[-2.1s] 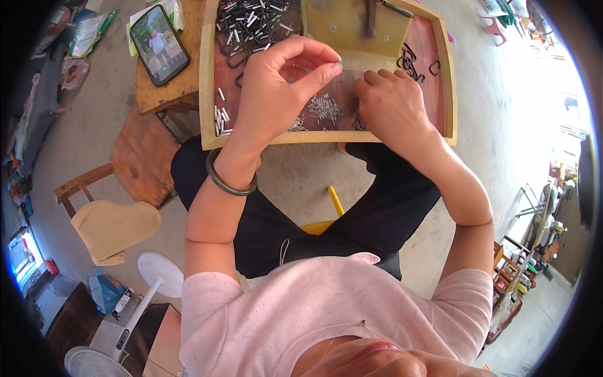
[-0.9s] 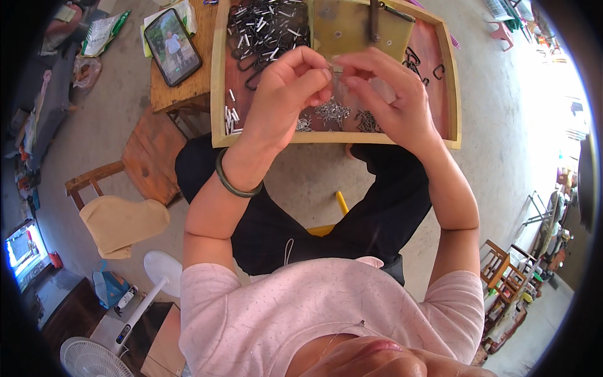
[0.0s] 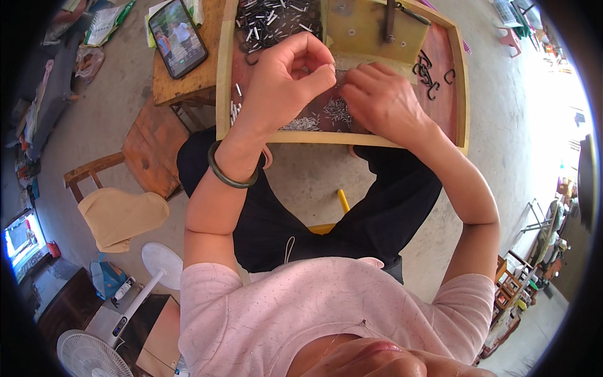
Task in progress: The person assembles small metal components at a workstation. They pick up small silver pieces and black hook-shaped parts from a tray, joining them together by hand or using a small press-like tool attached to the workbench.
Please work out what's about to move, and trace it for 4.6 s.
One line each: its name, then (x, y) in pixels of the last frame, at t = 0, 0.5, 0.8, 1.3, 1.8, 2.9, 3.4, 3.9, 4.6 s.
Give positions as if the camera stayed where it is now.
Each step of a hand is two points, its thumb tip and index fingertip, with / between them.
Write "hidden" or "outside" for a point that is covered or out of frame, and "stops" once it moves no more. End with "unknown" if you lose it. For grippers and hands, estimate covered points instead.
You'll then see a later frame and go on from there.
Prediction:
silver carabiner gate tube: (333, 66) (325, 85) (324, 84) (324, 82) (325, 82) (348, 64) (348, 55) (342, 45) (341, 3)
left hand: (333, 70)/(329, 64) (336, 90)/(330, 82) (334, 89)/(327, 80) (331, 87)/(326, 78) (331, 87)/(326, 78) (334, 66)/(338, 61) (335, 59)/(339, 51) (340, 52)/(335, 43) (314, 5)/outside
right hand: (352, 104)/(353, 99) (359, 89)/(360, 81) (358, 87)/(363, 79) (357, 85)/(365, 79) (354, 87)/(362, 80) (352, 61)/(347, 63) (357, 59)/(350, 61) (352, 44)/(350, 34) outside

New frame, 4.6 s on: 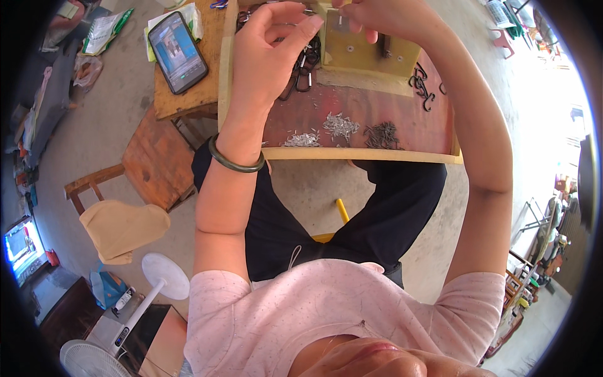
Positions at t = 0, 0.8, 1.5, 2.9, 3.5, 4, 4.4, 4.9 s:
black carabiner hook: (416, 83) (412, 85) (362, 41) (352, 13) (353, 21) (348, 30) stops
left hand: (314, 23)/(300, 11) (339, 32)/(326, 25) (354, 47)/(351, 49) (339, 28)/(314, 39) (338, 19)/(311, 20) (331, 24)/outside stops
right hand: (356, 7)/(348, 9) (423, 88)/(421, 85) (353, 56)/(351, 21) (349, 32)/outside (356, 11)/outside (353, 14)/outside stops

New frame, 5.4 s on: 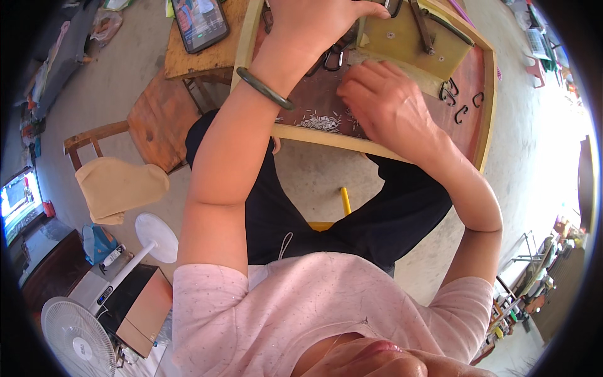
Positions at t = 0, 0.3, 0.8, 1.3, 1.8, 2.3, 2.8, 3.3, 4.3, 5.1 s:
left hand: (376, 4)/outside (376, 4)/outside (375, 4)/outside (375, 5)/outside (376, 2)/outside (374, 3)/outside (376, 2)/outside (381, 7)/outside (379, 8)/outside outside
right hand: (355, 104)/(350, 93) (361, 94)/(357, 88) (367, 80)/(358, 67) outside outside (398, 6)/outside outside outside outside outside

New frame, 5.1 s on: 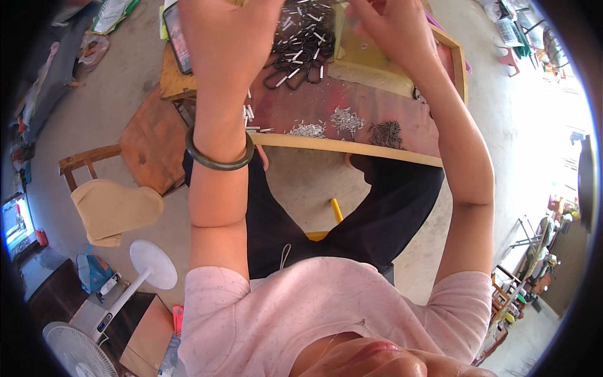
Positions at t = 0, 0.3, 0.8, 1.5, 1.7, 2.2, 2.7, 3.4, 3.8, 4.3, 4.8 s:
silver carabiner gate tube: hidden hidden hidden (343, 95) (358, 85) (359, 80) (366, 83) (367, 76) (356, 71) (354, 76) (360, 96)
small dark spring: hidden hidden hidden hidden hidden hidden (377, 83) (365, 73) hidden hidden hidden
left hand: outside outside outside/(250, 9) (330, 93)/(331, 84) (342, 87)/(347, 78) (351, 80)/(353, 73) (357, 87)/(358, 78) (360, 77)/(361, 75) (350, 71)/(352, 68) (350, 81)/(348, 76) (360, 102)/(359, 93)
right hand: (356, 4)/(356, 4) (272, 113)/(260, 109) (269, 112)/(268, 107) (351, 99)/(347, 87) (368, 87)/(361, 76) (385, 125)/(381, 121) (385, 87)/(380, 83) (371, 79)/(370, 66) (370, 116)/(370, 112) (364, 120)/(364, 115) (379, 104)/(373, 110)

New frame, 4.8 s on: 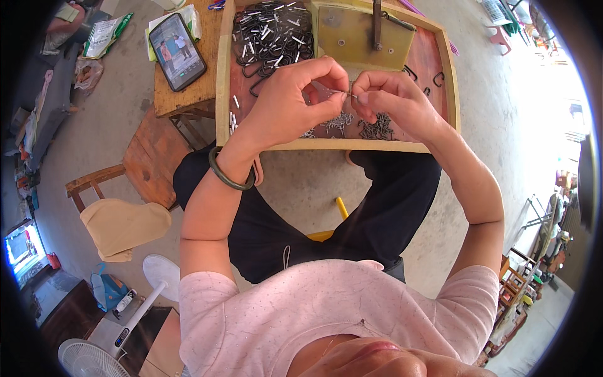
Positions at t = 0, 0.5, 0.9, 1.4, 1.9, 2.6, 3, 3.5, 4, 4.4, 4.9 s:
silver carabiner gate tube: (335, 91) (337, 93) (351, 87) (348, 53) (336, 17) (330, 15) (331, 12) stops
black carabiner hook: hidden hidden hidden hidden hidden (410, 73) (410, 73) (386, 65) (351, 21) (348, 7) (338, 10)
left hand: (341, 98)/(340, 89) (340, 96)/(338, 88) (339, 89)/(342, 81) (327, 74)/(328, 65) (321, 46)/(309, 31) (303, 27)/(296, 25) (302, 20)/(299, 15) (360, 47)/(354, 53) (338, 25)/(336, 31) (326, 7)/(318, 9) (330, 20)/(315, 23)
right hand: (361, 97)/(356, 104) (358, 95)/(354, 100) (356, 82)/(348, 87) (352, 69)/(347, 61) (350, 14)/(345, 11) (345, 7)/(337, 9) (413, 58)/(411, 58) (397, 72)/(399, 65) (361, 33)/(356, 16) (352, 24)/outside (342, 28)/outside

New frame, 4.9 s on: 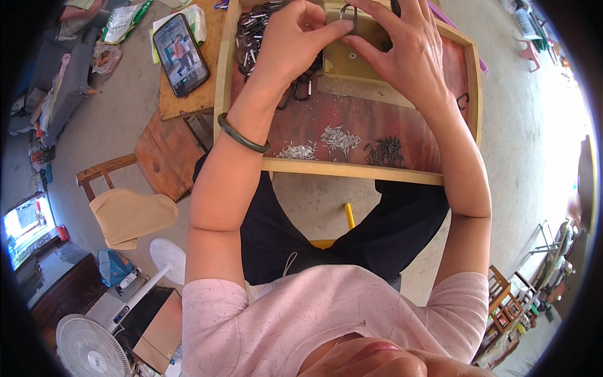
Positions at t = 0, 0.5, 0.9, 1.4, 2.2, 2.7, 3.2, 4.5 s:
black carabiner hook: (354, 16) (355, 17) (353, 19) (349, 30) (350, 29) (350, 29) (355, 24) (355, 25)
left hand: (345, 27)/(328, 29) (348, 31)/(316, 52) (348, 34)/(313, 50) (347, 31)/outside (343, 30)/outside stops
right hand: (357, 38)/(360, 1) (360, 38)/outside (365, 14)/outside (359, 18)/outside (357, 20)/outside (363, 25)/outside (326, 130)/(322, 123) (368, 17)/(363, 8)

